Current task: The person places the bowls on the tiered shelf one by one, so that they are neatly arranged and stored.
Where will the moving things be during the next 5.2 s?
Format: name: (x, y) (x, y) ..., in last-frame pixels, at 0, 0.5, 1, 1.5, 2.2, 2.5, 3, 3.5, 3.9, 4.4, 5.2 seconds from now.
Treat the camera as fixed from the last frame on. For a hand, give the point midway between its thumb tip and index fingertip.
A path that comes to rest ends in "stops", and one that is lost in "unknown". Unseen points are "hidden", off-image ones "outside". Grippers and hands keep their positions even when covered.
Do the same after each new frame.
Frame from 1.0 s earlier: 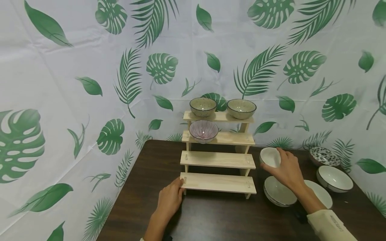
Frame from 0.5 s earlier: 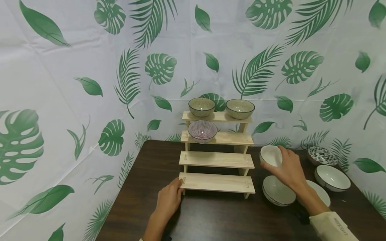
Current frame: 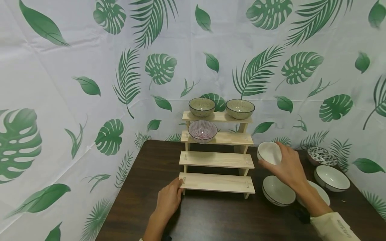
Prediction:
white bowl with dark rim: (271, 154) (268, 151) (266, 148) (263, 146) (255, 141) (253, 140) (250, 138) (245, 136) (241, 135) (240, 134) (238, 133)
right hand: (270, 150) (266, 146) (263, 144) (260, 141) (251, 138) (249, 136) (247, 134) (242, 133) (238, 132) (237, 131) (235, 130)

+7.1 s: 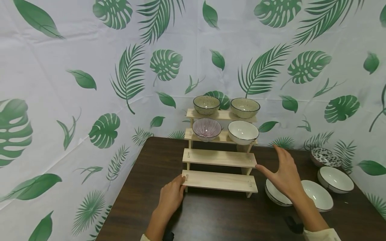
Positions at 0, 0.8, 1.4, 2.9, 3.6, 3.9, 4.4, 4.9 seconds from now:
cream patterned bowl with dark rim: (278, 192) (278, 192) (280, 189) (280, 185) (279, 181) (278, 180) (273, 177) (266, 174)
right hand: (268, 155) (277, 172) (280, 181) (276, 181) (275, 175) (273, 173) (268, 170) (260, 170)

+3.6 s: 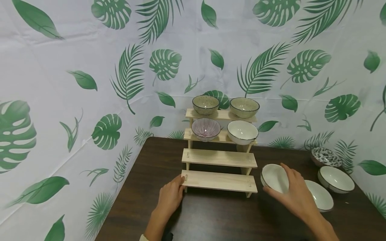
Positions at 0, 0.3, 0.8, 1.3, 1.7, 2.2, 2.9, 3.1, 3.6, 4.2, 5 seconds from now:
cream patterned bowl with dark rim: (278, 180) (276, 179) (272, 176) (264, 173) (260, 171) (252, 169) (243, 165) (239, 164) (231, 164) (222, 161) (213, 160)
right hand: (274, 174) (272, 172) (267, 170) (259, 169) (255, 168) (247, 165) (238, 162) (235, 161) (227, 160) (219, 159) (209, 157)

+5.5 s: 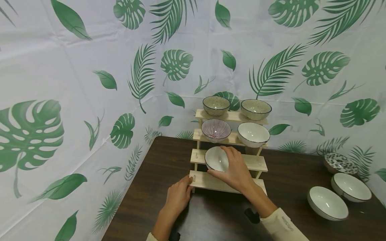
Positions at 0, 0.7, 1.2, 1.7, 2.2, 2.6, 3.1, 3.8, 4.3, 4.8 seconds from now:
cream patterned bowl with dark rim: (220, 161) (215, 157) stops
right hand: (216, 158) (212, 155) (211, 155) (212, 155) (211, 155) (210, 155) (210, 157) (217, 158) (227, 162) (242, 167)

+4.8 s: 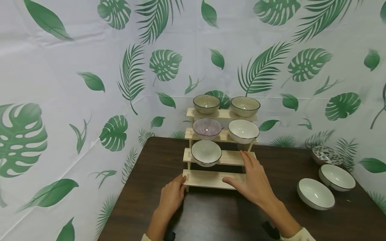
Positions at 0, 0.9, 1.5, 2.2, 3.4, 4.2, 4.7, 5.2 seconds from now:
pale green-white bowl with dark rim: (316, 194) (316, 194) (316, 194) (316, 194) (313, 193) (312, 191) (305, 187) (300, 183)
right hand: (234, 164) (263, 167) (282, 172) (296, 177) (314, 186) (311, 186) (303, 180) (297, 176)

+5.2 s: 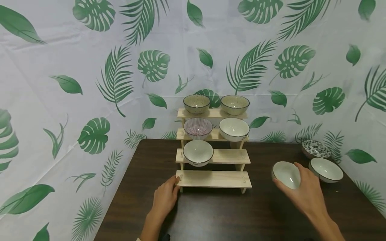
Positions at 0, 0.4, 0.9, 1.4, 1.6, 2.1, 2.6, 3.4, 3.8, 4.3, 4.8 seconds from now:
pale green-white bowl with dark rim: (289, 177) (284, 174) (275, 170) (267, 166) (264, 165) (259, 163) (250, 162) (242, 160) (239, 159) (236, 155) (234, 153)
right hand: (287, 170) (281, 166) (271, 163) (262, 161) (259, 160) (254, 159) (247, 158) (239, 156) (236, 154) (234, 151) (232, 151)

